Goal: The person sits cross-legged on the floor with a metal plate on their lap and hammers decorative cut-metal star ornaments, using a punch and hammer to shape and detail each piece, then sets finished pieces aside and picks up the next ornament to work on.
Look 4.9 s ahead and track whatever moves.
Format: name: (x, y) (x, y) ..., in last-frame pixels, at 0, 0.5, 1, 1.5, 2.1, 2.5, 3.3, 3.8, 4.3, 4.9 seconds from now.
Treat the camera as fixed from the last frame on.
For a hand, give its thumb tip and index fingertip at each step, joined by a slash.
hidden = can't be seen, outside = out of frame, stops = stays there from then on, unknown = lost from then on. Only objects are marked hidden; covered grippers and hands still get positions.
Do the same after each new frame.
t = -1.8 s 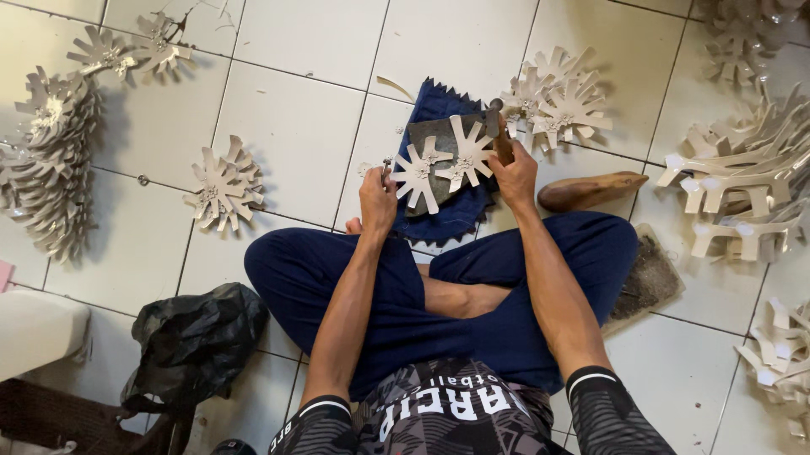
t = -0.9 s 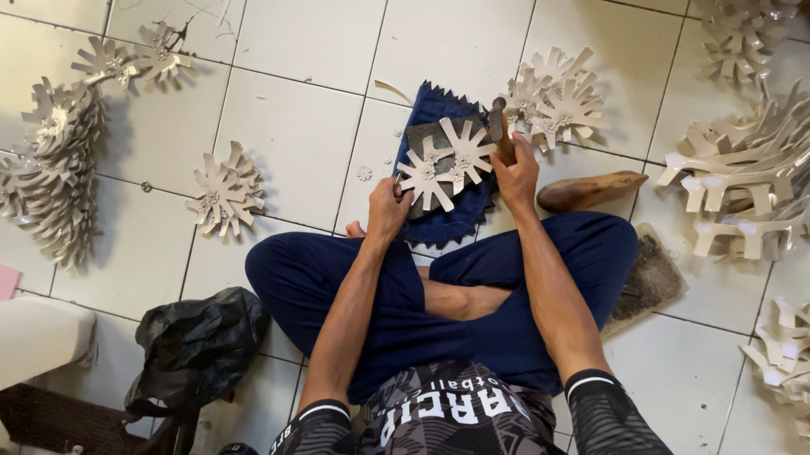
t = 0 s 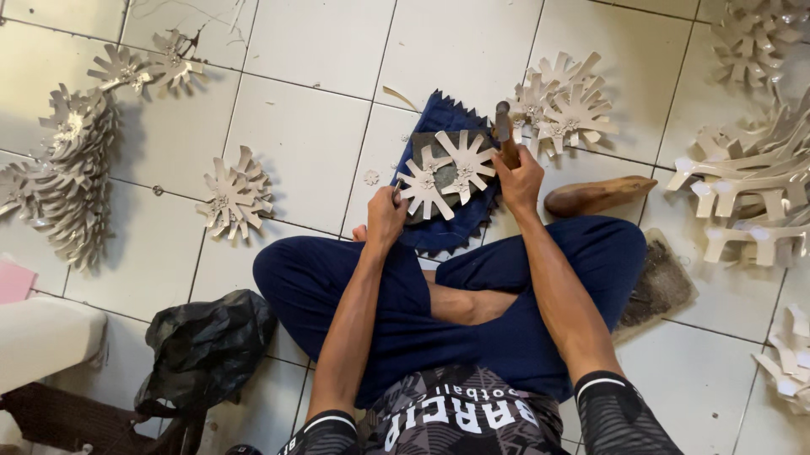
wooden-handled hammer: (506, 136) (498, 146) (506, 144) (507, 190) (540, 240) (478, 209) (467, 205) (521, 189) (508, 196) (502, 216)
small metal punch: (397, 193) (403, 201) (388, 180) (413, 176) (427, 182) (423, 173) (434, 171) (450, 177) (460, 181) (460, 182)
left hand: (402, 197)/(397, 197) (401, 202)/(403, 200) (394, 186)/(397, 181) (421, 183)/(424, 175) (426, 192)/(428, 180) (421, 174)/(423, 168) (429, 178)/(434, 164) (446, 184)/(453, 175) (455, 190)/(461, 178) (452, 189)/(462, 177)
right hand: (493, 156)/(505, 151) (489, 169)/(502, 156) (494, 163)/(507, 158) (490, 208)/(492, 213) (482, 250)/(489, 259) (466, 228)/(478, 223) (458, 215)/(471, 218) (500, 205)/(504, 221) (493, 210)/(498, 223) (486, 231)/(497, 243)

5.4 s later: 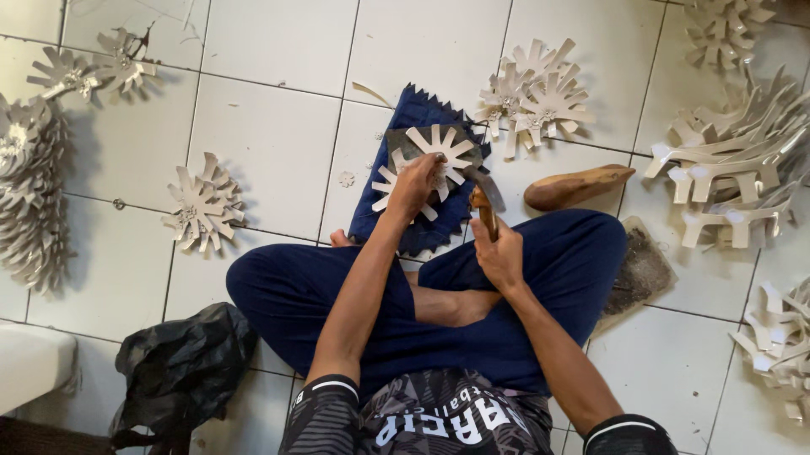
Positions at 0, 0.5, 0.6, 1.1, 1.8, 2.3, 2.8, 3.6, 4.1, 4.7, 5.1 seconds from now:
wooden-handled hammer: (482, 205) (476, 194) (496, 189) (506, 173) (523, 172) (536, 178) (525, 173) (485, 164) (478, 169) (474, 180) (470, 180)
small metal punch: (439, 162) (443, 165) (439, 161) (364, 159) (410, 132) (456, 71) (488, 101) (162, 265) (163, 221) (137, 218) (159, 208)
cream star-shaped cutout: (400, 185) (400, 185) (400, 185) (397, 198) (441, 160) (541, 68) stops
cream star-shaped cutout: (201, 207) (201, 207) (201, 207) (201, 207) (201, 207) (201, 207) (201, 207) (201, 207) (201, 207) (183, 181) (210, 188)
left hand: (436, 167)/(442, 158) (434, 173)/(444, 159) (434, 165)/(438, 157) (386, 171)/(370, 168) (422, 148)/(407, 134) (482, 91)/(462, 77) (498, 112)/(491, 101) (190, 251)/(191, 252) (174, 218)/(162, 221) (162, 202)/(165, 210) (173, 200)/(171, 211)
right hand: (472, 217)/(475, 233) (474, 205)/(479, 223) (487, 204)/(485, 225) (499, 188)/(493, 211) (518, 186)/(501, 207) (529, 192)/(506, 209) (518, 189)/(495, 206) (472, 183)/(483, 191) (469, 189)/(486, 189) (465, 198)/(479, 198) (462, 200)/(478, 201)

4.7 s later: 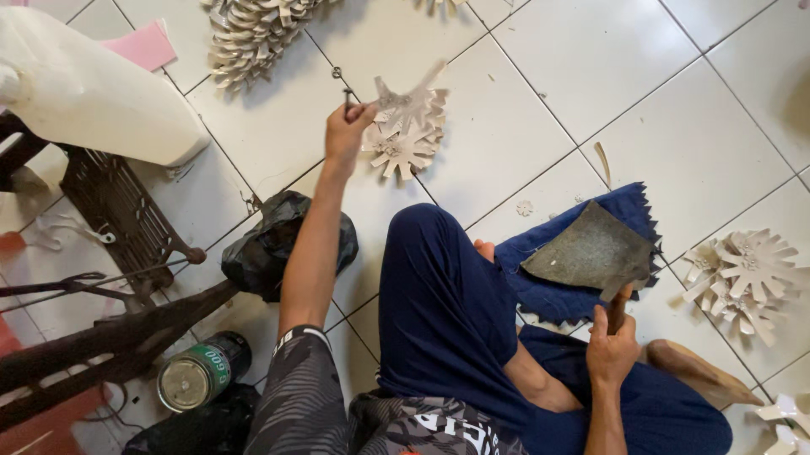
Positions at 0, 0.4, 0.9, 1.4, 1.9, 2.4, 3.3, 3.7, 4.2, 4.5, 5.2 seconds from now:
wooden-handled hammer: (619, 301) (617, 298) (616, 300) (651, 313) (671, 338) (651, 243) (660, 264) (662, 301) (680, 346) (581, 298) (603, 317)
small metal punch: (347, 101) (360, 104) (350, 58) (551, 211) (560, 188) (530, 219) (523, 214) (568, 238) (572, 249) (568, 249) (587, 233)
cream star-shaped cutout: (400, 150) (404, 141) (410, 86) (598, 267) (573, 260) (575, 257) (602, 275) stops
cream star-shaped cutout: (405, 105) (408, 123) (411, 74) (609, 262) (621, 306) (612, 269) (610, 256) (624, 263) stops
left hand: (375, 105)/(369, 112) (374, 107)/(365, 114) (381, 58)/(371, 68) (565, 224)/(557, 231) (571, 211)/(558, 207) (534, 238)/(522, 228) (533, 224)/(527, 223) (567, 248)/(573, 242) (565, 253)/(575, 250) (556, 253)/(573, 248) (589, 239)/(593, 235)
right hand: (600, 308)/(607, 316) (597, 307)/(605, 317) (599, 306)/(604, 316) (608, 317)/(614, 313) (634, 323)/(646, 330) (623, 260)/(637, 256) (637, 269)/(644, 276) (639, 302)/(630, 311) (653, 363)/(637, 359) (569, 313)/(568, 320) (589, 328)/(575, 336)

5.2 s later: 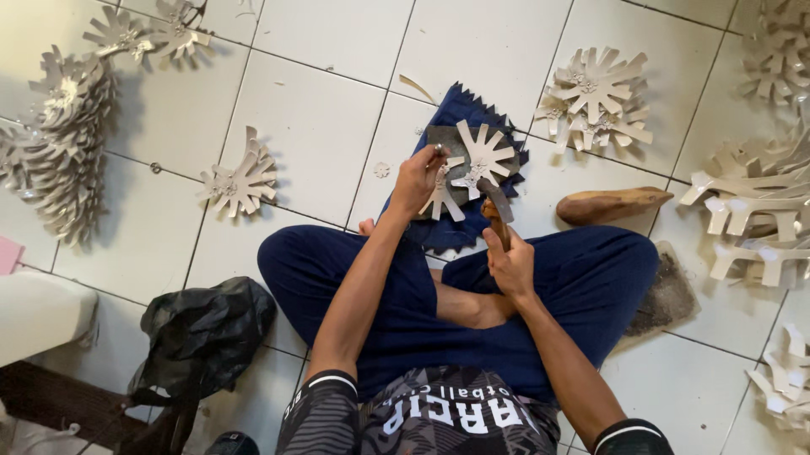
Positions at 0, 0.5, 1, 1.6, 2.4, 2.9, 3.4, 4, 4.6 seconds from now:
wooden-handled hammer: (494, 212) (550, 210) (525, 202) (529, 194) (527, 218) (566, 202) (559, 200) (535, 193) (528, 200)
small metal punch: (437, 153) (443, 163) (416, 156) (469, 172) (470, 174) (464, 164) (458, 152) (481, 161) (474, 155)
left hand: (441, 158)/(443, 152) (439, 170)/(445, 158) (430, 160)/(432, 156) (464, 178)/(471, 171) (461, 182)/(471, 172) (470, 252)/(470, 244) (463, 160)/(470, 148) (479, 166)/(483, 156) (469, 158)/(475, 150)
right hand: (486, 230)/(486, 243) (529, 240)/(513, 236) (508, 211)/(511, 236) (514, 207)/(512, 228) (517, 233)/(517, 250) (554, 217)/(541, 233) (546, 217)/(535, 236) (527, 208)/(522, 227) (515, 214)/(516, 239)

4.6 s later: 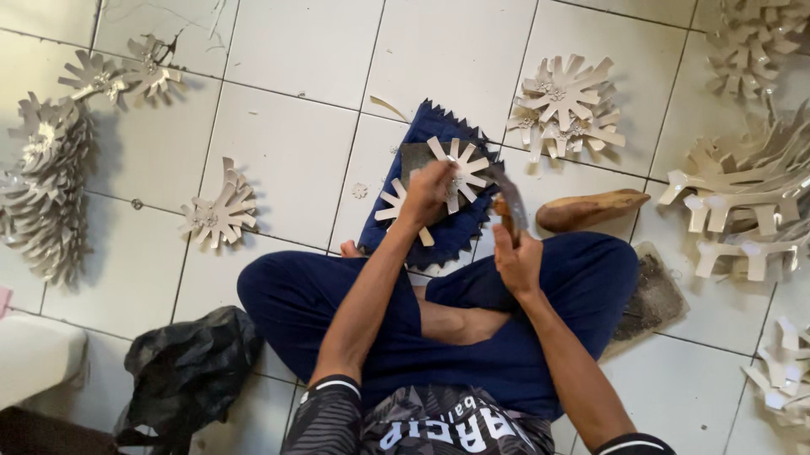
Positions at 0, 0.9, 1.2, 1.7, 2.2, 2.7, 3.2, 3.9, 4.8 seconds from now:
wooden-handled hammer: (506, 210) (531, 190) (537, 192) (543, 189) (477, 193) (484, 204) (485, 216) (485, 216) (487, 181)
small metal punch: (451, 169) (412, 146) (441, 141) (437, 121) (157, 237) (191, 220) (159, 298) (372, 166) (394, 189)
cream star-shaped cutout: (404, 209) (455, 165) (475, 180) (567, 93) hidden hidden hidden hidden hidden
cream star-shaped cutout: (458, 168) (459, 171) (475, 187) (572, 101) hidden hidden hidden hidden hidden
cream star-shaped cutout: (219, 211) (219, 211) (219, 211) (219, 211) (219, 211) (224, 203) (148, 254) (408, 188) (422, 202)
cream star-shaped cutout: hidden hidden hidden hidden hidden hidden (241, 195) (462, 158) (447, 162)
left hand: (445, 173)/(451, 164) (438, 155)/(413, 153) (459, 146)/(447, 145) (459, 139)/(441, 126) (178, 228)/(175, 240) (219, 214)/(195, 223) (166, 277)/(178, 283) (393, 168)/(378, 180) (412, 199)/(396, 194)
right hand: (494, 226)/(497, 250) (522, 205)/(511, 226) (526, 205)/(512, 225) (532, 201)/(515, 220) (472, 218)/(491, 210) (468, 216)/(492, 196) (273, 214)/(289, 206) (486, 133)/(489, 131) (461, 195)/(487, 184)

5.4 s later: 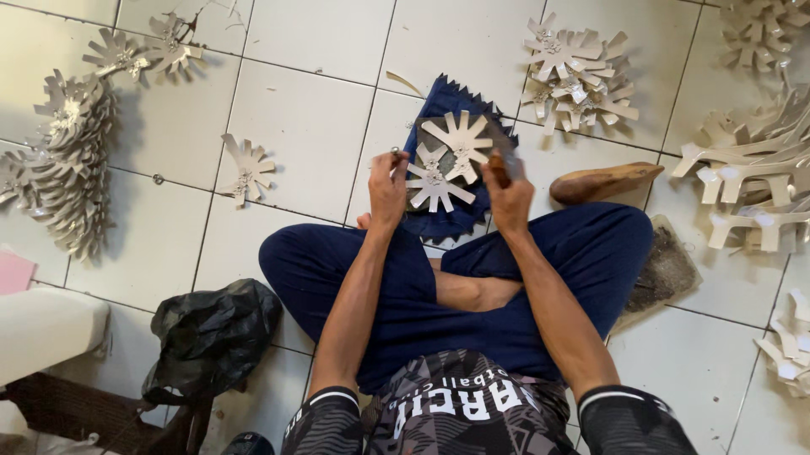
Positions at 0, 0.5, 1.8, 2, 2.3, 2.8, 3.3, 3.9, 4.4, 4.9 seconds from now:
wooden-handled hammer: (500, 164) (493, 161) (492, 188) (499, 191) (469, 210) (485, 191) (464, 202) (491, 201) (534, 180) (499, 193)
small metal punch: (397, 157) (418, 160) (432, 174) (435, 176) (437, 177) (432, 163) (437, 161) (425, 158) (430, 158) (437, 162)
left hand: (404, 162)/(403, 158) (422, 164)/(422, 161) (432, 183)/(436, 173) (429, 187)/(436, 173) (429, 190)/(440, 175) (432, 167)/(435, 161) (434, 171)/(438, 160) (431, 165)/(430, 158) (431, 167)/(430, 161) (429, 174)/(435, 160)
right hand: (484, 165)/(495, 164) (468, 182)/(487, 175) (479, 197)/(482, 202) (489, 214)/(489, 211) (467, 226)/(478, 222) (476, 208)/(481, 211) (465, 215)/(474, 217) (484, 214)/(489, 229) (520, 218)/(509, 207) (477, 203)/(476, 198)

